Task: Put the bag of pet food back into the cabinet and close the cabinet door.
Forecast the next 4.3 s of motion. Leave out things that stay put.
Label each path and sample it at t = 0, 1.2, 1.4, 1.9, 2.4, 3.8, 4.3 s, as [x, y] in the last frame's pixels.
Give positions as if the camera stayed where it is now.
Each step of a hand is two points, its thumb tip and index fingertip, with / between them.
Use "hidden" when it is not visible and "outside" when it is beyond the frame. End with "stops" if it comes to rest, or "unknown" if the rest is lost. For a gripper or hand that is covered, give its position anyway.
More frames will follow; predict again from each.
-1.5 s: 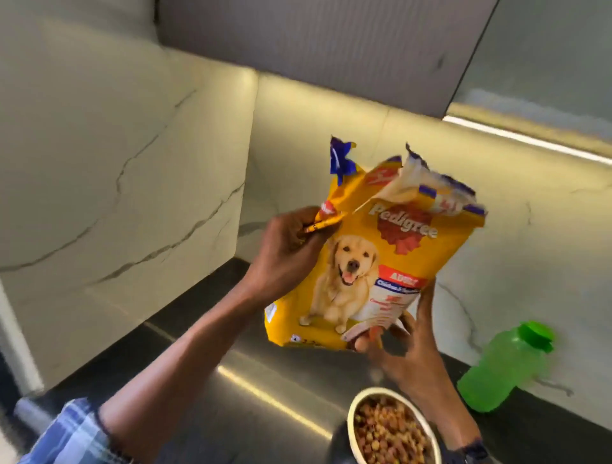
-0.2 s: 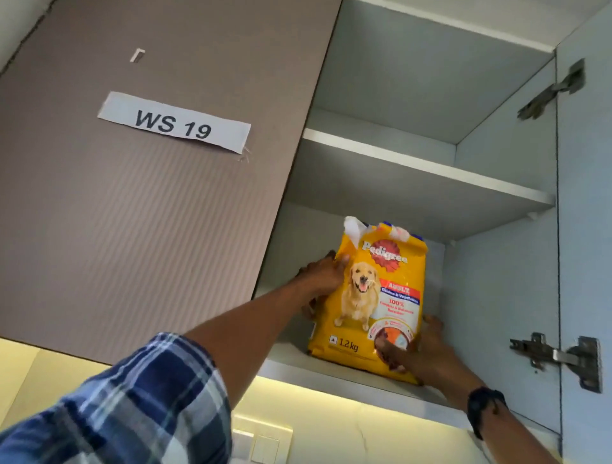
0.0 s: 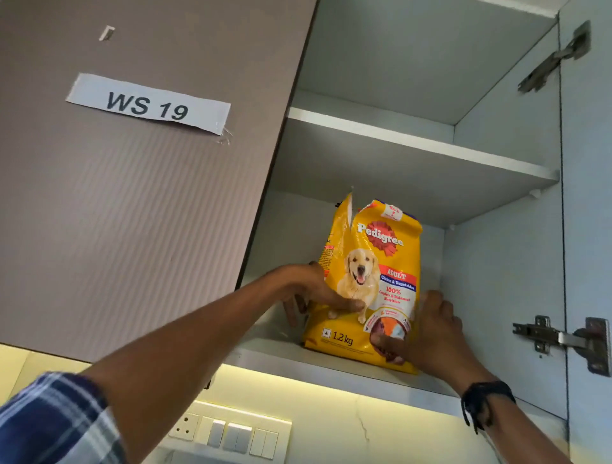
yellow Pedigree dog food bag: [368, 285] [431, 308] [431, 308] [431, 308] hidden hidden hidden
brown cabinet door with instruction sheet: [589, 230] [589, 230] outside hidden [593, 138] [443, 272] [396, 406]
left hand: [361, 303]/[342, 274] [475, 422]/[413, 357] outside/[522, 405] unknown
right hand: [370, 343]/[411, 304] outside outside unknown

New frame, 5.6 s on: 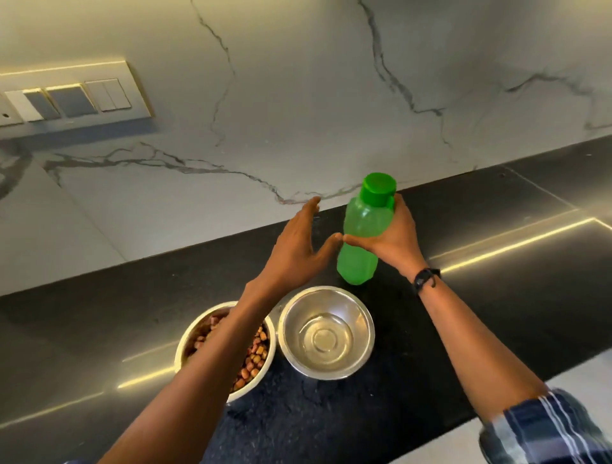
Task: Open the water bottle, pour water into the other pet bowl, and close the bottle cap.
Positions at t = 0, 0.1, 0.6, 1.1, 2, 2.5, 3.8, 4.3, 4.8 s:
green plastic water bottle: [364, 234] [387, 247] [406, 294] [407, 292] [408, 292] [407, 293] [409, 288] [407, 291] [411, 307]
green bottle cap: [378, 188] [397, 201] [436, 240] [429, 244] [430, 241] [428, 242] [331, 220] [275, 304] [263, 323]
left hand: [343, 236]/[317, 195] [367, 243]/[343, 198] [455, 262]/[450, 198] [415, 204]/[397, 227] [447, 256]/[414, 213] [420, 267]/[437, 222] [352, 207]/[348, 219] [271, 280]/[288, 292] [264, 297]/[275, 309]
right hand: [343, 238]/[377, 199] [364, 255]/[400, 211] [391, 297]/[408, 249] [389, 297]/[419, 252] [387, 297]/[418, 250] [388, 299]/[421, 249] [386, 307]/[433, 250] [379, 307]/[418, 257] [393, 336]/[400, 268]

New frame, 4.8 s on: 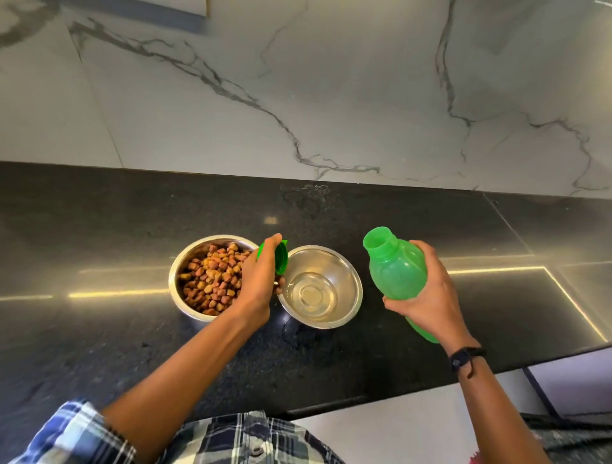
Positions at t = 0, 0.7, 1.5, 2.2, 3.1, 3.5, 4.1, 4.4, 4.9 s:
green plastic water bottle: [406, 282] [411, 287] [420, 287] [420, 287] [422, 287] [418, 287] [417, 285] [420, 286] [424, 287]
green bottle cap: [277, 256] [264, 260] [268, 262] [267, 266] stops
left hand: [279, 236]/[284, 251] [262, 238]/[267, 249] [266, 241]/[271, 256] [266, 245]/[272, 259] [266, 247]/[270, 260] [264, 248]/[268, 259] [262, 245]/[260, 257] [263, 245]/[262, 257] [264, 247]/[266, 258]
right hand: [383, 303]/[409, 245] [385, 317]/[401, 251] [393, 318]/[406, 248] [394, 318]/[403, 248] [396, 316]/[403, 247] [392, 317]/[399, 247] [392, 315]/[398, 244] [394, 315]/[401, 243] [398, 314]/[403, 244]

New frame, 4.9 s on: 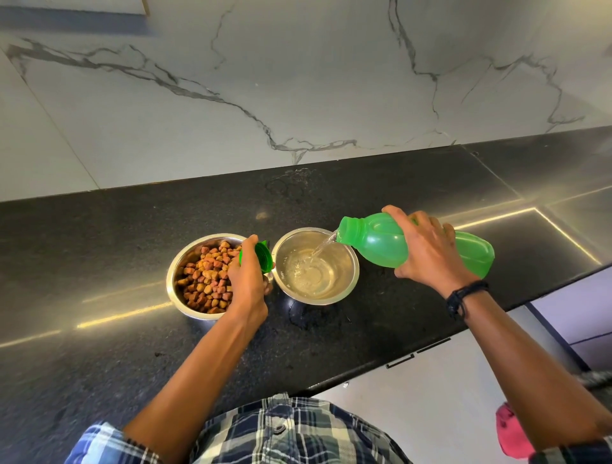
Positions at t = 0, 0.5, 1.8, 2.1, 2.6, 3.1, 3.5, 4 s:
green plastic water bottle: [415, 245] [416, 244] [421, 240] [422, 240] [424, 240] [427, 239] stops
right hand: [395, 276]/[388, 208] [397, 274]/[388, 206] [401, 272]/[390, 203] [402, 272]/[390, 203] [404, 269]/[392, 202] [407, 270]/[394, 201] stops

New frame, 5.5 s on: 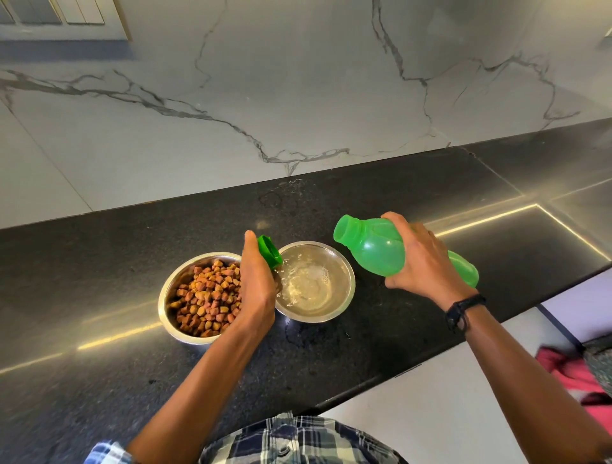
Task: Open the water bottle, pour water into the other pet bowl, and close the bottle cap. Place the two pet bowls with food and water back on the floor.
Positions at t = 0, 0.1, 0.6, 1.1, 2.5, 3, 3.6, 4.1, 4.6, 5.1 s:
green plastic water bottle: [404, 254] [399, 255] [391, 265] [394, 267] [356, 170] [312, 156] stops
green bottle cap: [269, 252] [283, 237] [393, 203] [402, 216] [366, 114] [316, 108] stops
steel bowl of kibble: [205, 298] [205, 298] [205, 298] [205, 298] [205, 298] [205, 298] [205, 298] [212, 297] [212, 297] [197, 314]
left hand: [249, 235]/[275, 249] [262, 218]/[283, 230] [412, 194]/[375, 200] [386, 250]/[422, 203] [304, 223]/[286, 205] [232, 237]/[211, 225] [222, 267]/[185, 251] [184, 326]/[174, 300] [194, 325]/[193, 319] [183, 348]/[181, 335]
right hand: [384, 285]/[384, 216] [381, 283]/[389, 215] [368, 285]/[398, 221] [370, 285]/[406, 224] [332, 173]/[366, 142] [291, 157]/[324, 138] [312, 231]/[336, 204] [322, 304]/[356, 284] [323, 308]/[342, 278] [322, 316]/[338, 278]

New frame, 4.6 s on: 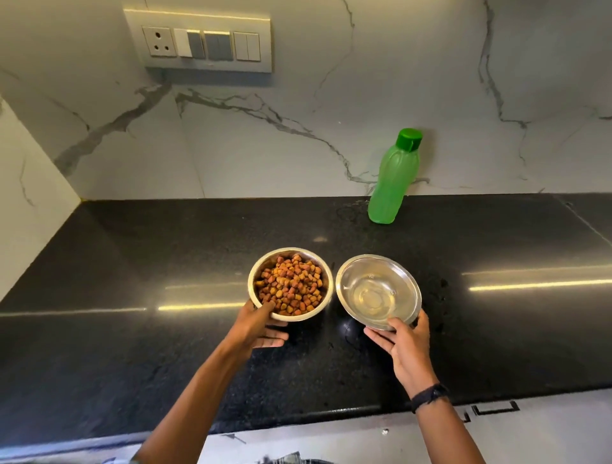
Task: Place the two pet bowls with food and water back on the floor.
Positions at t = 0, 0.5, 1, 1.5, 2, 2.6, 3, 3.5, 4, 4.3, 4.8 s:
steel bowl of kibble: [291, 284] [280, 294] [170, 391] outside hidden hidden hidden outside outside outside outside
steel water bowl: [378, 292] [372, 298] [301, 321] [73, 446] outside outside outside outside outside outside outside
left hand: [274, 303]/[271, 299] [263, 319]/[262, 308] [159, 442]/[159, 421] outside unknown
right hand: [386, 318]/[409, 296] [385, 325]/[405, 294] [330, 349]/[333, 301] outside/[85, 417] outside outside outside outside outside outside outside

